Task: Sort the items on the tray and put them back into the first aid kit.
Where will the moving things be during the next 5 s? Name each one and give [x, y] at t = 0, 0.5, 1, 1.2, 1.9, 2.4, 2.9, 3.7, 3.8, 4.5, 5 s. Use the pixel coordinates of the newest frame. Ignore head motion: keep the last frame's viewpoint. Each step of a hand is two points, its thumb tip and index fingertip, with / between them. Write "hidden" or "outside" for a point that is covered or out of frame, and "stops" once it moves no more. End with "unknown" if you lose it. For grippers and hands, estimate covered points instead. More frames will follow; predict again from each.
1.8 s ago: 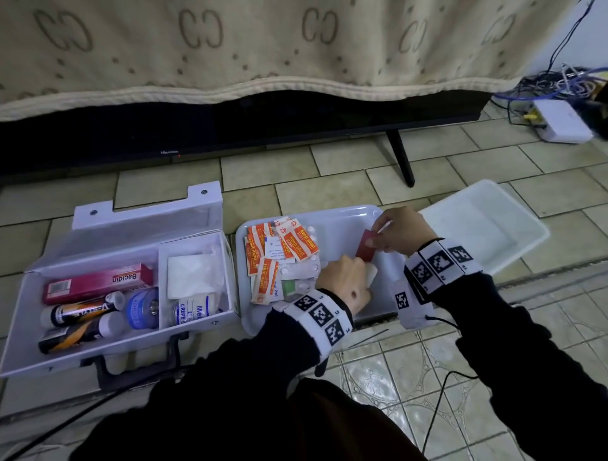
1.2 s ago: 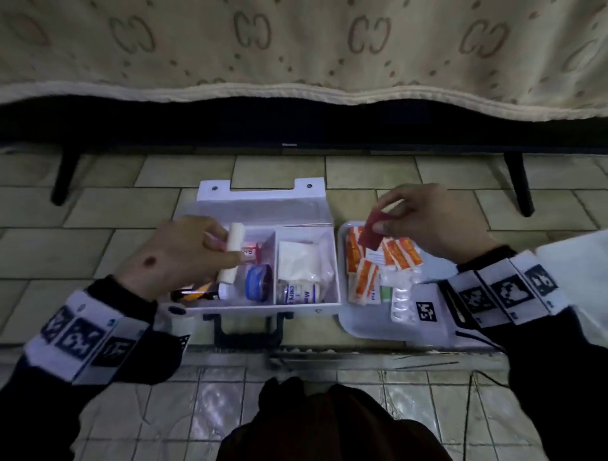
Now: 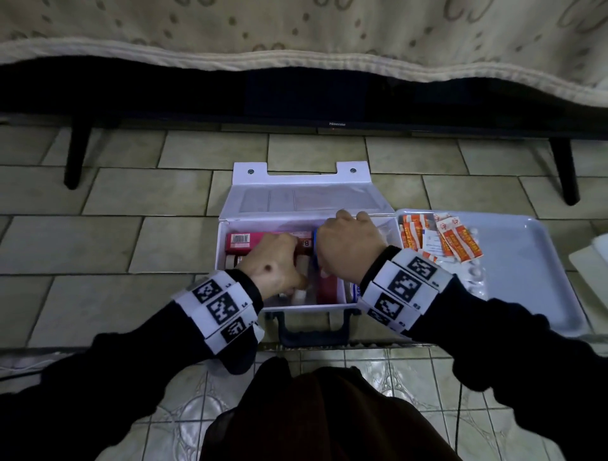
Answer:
large pill blister pack: [460, 270] [460, 270] [460, 270] [460, 270] [460, 270] [466, 268] [524, 241] [351, 189] [322, 198] [260, 226] [258, 224]
small pill blister pack: [474, 280] [474, 280] [474, 280] [474, 280] [474, 280] [492, 297] [566, 283] [411, 228] [376, 225] [342, 204] [317, 187]
left hand: [304, 284]/[300, 271] [305, 290]/[300, 262] [305, 293]/[296, 260] [315, 276]/[310, 258] [459, 257]/[456, 246] [471, 267]/[465, 255] [462, 266]/[459, 255] [266, 229]/[275, 223] [250, 245]/[266, 233] [266, 266]/[278, 236] [232, 244]/[258, 234]
right hand: [319, 257]/[319, 239] [321, 249]/[321, 247] [327, 253]/[323, 244] [360, 245]/[346, 251] [484, 271]/[491, 273] [490, 264]/[489, 260] [556, 245]/[537, 240] [386, 178]/[377, 180] [349, 182]/[342, 179] [285, 203]/[276, 204] [300, 178]/[295, 166]

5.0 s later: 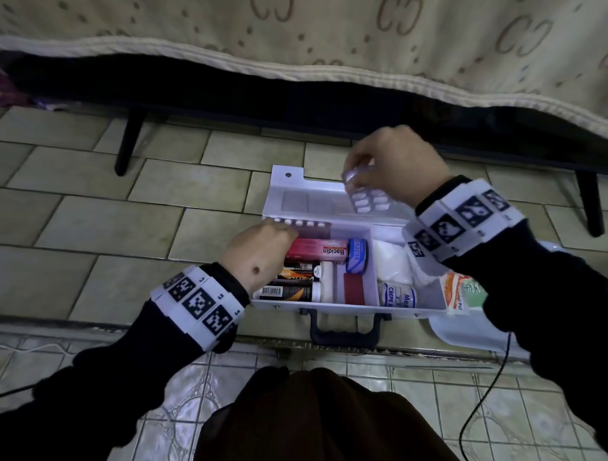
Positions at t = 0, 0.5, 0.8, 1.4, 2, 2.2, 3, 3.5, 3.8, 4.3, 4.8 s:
white bandage roll: [543, 261] [543, 261] [543, 261] [543, 261] [543, 261] [543, 261] [543, 261] [502, 256] [472, 252] [409, 243] [338, 286]
small pill blister pack: [367, 193] [334, 224] [309, 232] [291, 233] stops
left hand: [273, 240]/[296, 234] [282, 215]/[280, 210] [279, 216]/[278, 209] [278, 214]/[277, 208] [278, 214]/[278, 212] [280, 215]/[277, 211] [307, 217]/[302, 200] [341, 263]/[354, 254] [334, 287]/[343, 279] [314, 269]/[330, 278] [308, 274]/[333, 283]
right hand: [348, 183]/[344, 172] [348, 219]/[351, 209] [332, 227]/[333, 225] [328, 219]/[325, 223] [326, 217]/[315, 215] [324, 213]/[311, 210] [419, 213]/[419, 209] [525, 259]/[530, 255] [545, 260]/[546, 262] [412, 248]/[404, 226] [335, 274]/[334, 257]

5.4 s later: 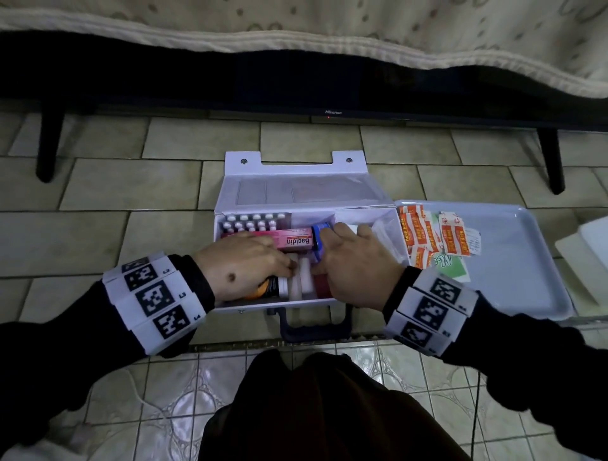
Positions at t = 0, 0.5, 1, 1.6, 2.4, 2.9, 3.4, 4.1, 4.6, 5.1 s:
white first aid kit lid: [299, 185] [299, 185] [298, 183] [302, 152] [296, 154] [298, 156] [312, 155] stops
orange and white plaster strip: [421, 259] [421, 259] [421, 259] [421, 259] [421, 259] [423, 266] [362, 136] [249, 129] [247, 144] [250, 158]
left hand: [264, 269]/[301, 276] [228, 170]/[244, 150] [225, 191]/[215, 198] [207, 109]/[222, 138] [196, 94]/[200, 128] [196, 94]/[200, 137] [203, 98]/[205, 136] [207, 96]/[213, 129] [211, 97]/[217, 126] [210, 101]/[213, 130]
right hand: [338, 288]/[336, 282] [373, 179]/[368, 171] [372, 193]/[379, 199] [395, 145]/[399, 158] [440, 242]/[437, 229] [422, 252]/[428, 240] [375, 121]/[368, 107] [251, 104]/[241, 103] [246, 125]/[234, 120] [243, 129]/[240, 124]

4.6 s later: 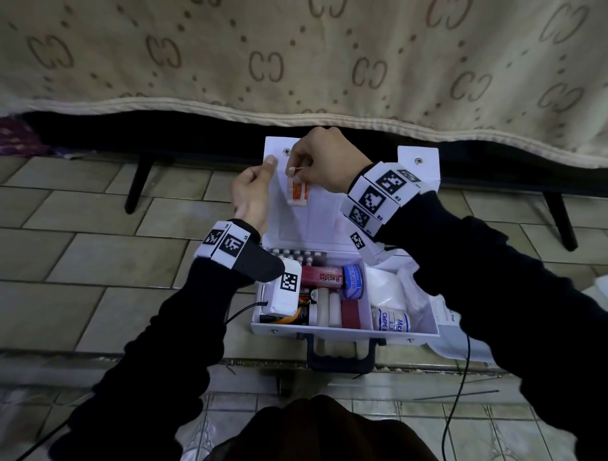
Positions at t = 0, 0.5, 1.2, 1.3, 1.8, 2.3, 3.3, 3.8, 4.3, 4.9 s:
orange and white plaster strip: [298, 187] [298, 198] [297, 206] [297, 206] [296, 207] [297, 211] stops
orange and white plaster strip: hidden hidden hidden hidden hidden hidden [438, 265] [451, 259] [369, 172] [351, 210]
left hand: [275, 154]/[277, 174] [274, 157]/[274, 177] [275, 154]/[278, 175] [275, 155]/[278, 175] [274, 155]/[277, 176] [278, 158]/[278, 174] [306, 165]/[288, 168] stops
right hand: [298, 174]/[290, 171] [295, 177]/[292, 174] [300, 176]/[293, 177] [302, 177]/[293, 176] [295, 178]/[314, 153] [295, 185]/[313, 157] [428, 272]/[439, 255] [451, 260]/[451, 248] [381, 167]/[378, 160] [359, 187]/[348, 192]

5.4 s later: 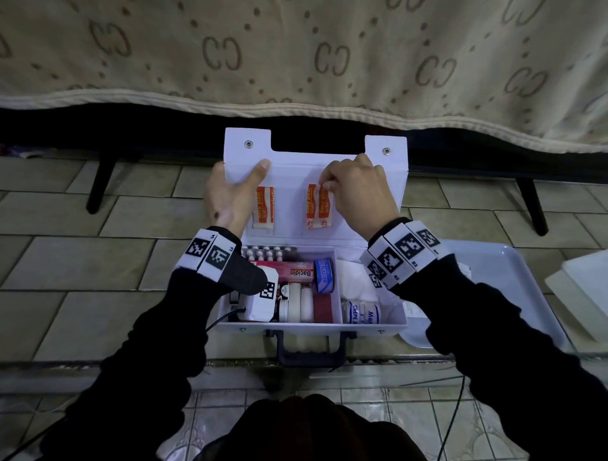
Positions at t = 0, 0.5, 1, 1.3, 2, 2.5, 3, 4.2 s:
orange and white plaster strip: hidden hidden hidden hidden hidden hidden [401, 262] [346, 158]
right hand: [331, 176]/[322, 179] [327, 184]/[320, 187] [324, 187]/[322, 189] [326, 185]/[315, 192] [329, 187]/[319, 191] [392, 176]/[383, 164] [397, 261]/[410, 264] [351, 152]/[349, 142]

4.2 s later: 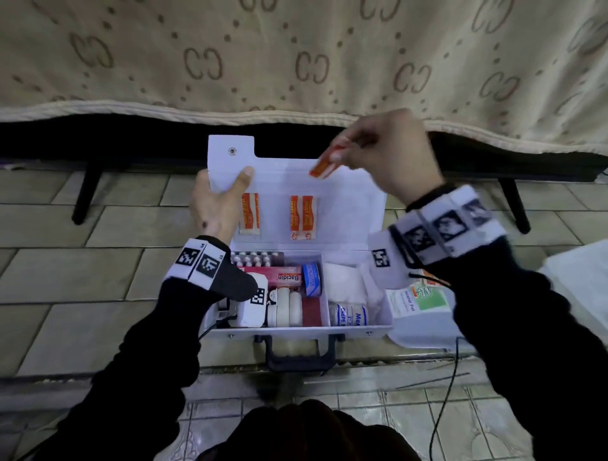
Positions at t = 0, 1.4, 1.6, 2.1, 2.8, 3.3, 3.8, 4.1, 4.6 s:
orange and white plaster strip: [327, 163] [271, 214] [272, 215] [279, 219] stops
orange and white plaster strip: hidden hidden hidden hidden [389, 253] [403, 231] [333, 167] [320, 193] [321, 213]
left hand: [248, 165]/[231, 169] [249, 165]/[232, 169] [250, 165]/[232, 171] [247, 168]/[229, 169] [246, 167]/[228, 169] [247, 167]/[229, 168] [246, 168]/[230, 169] [247, 167]/[232, 169] [276, 171]/[265, 149]
right hand: [331, 157]/[329, 148] [277, 182]/[268, 181] [282, 185]/[270, 182] [350, 171]/[338, 163] [387, 257]/[398, 242] [397, 242]/[403, 226] [332, 166]/[330, 164] [315, 188]/[314, 185] [331, 193]/[315, 196]

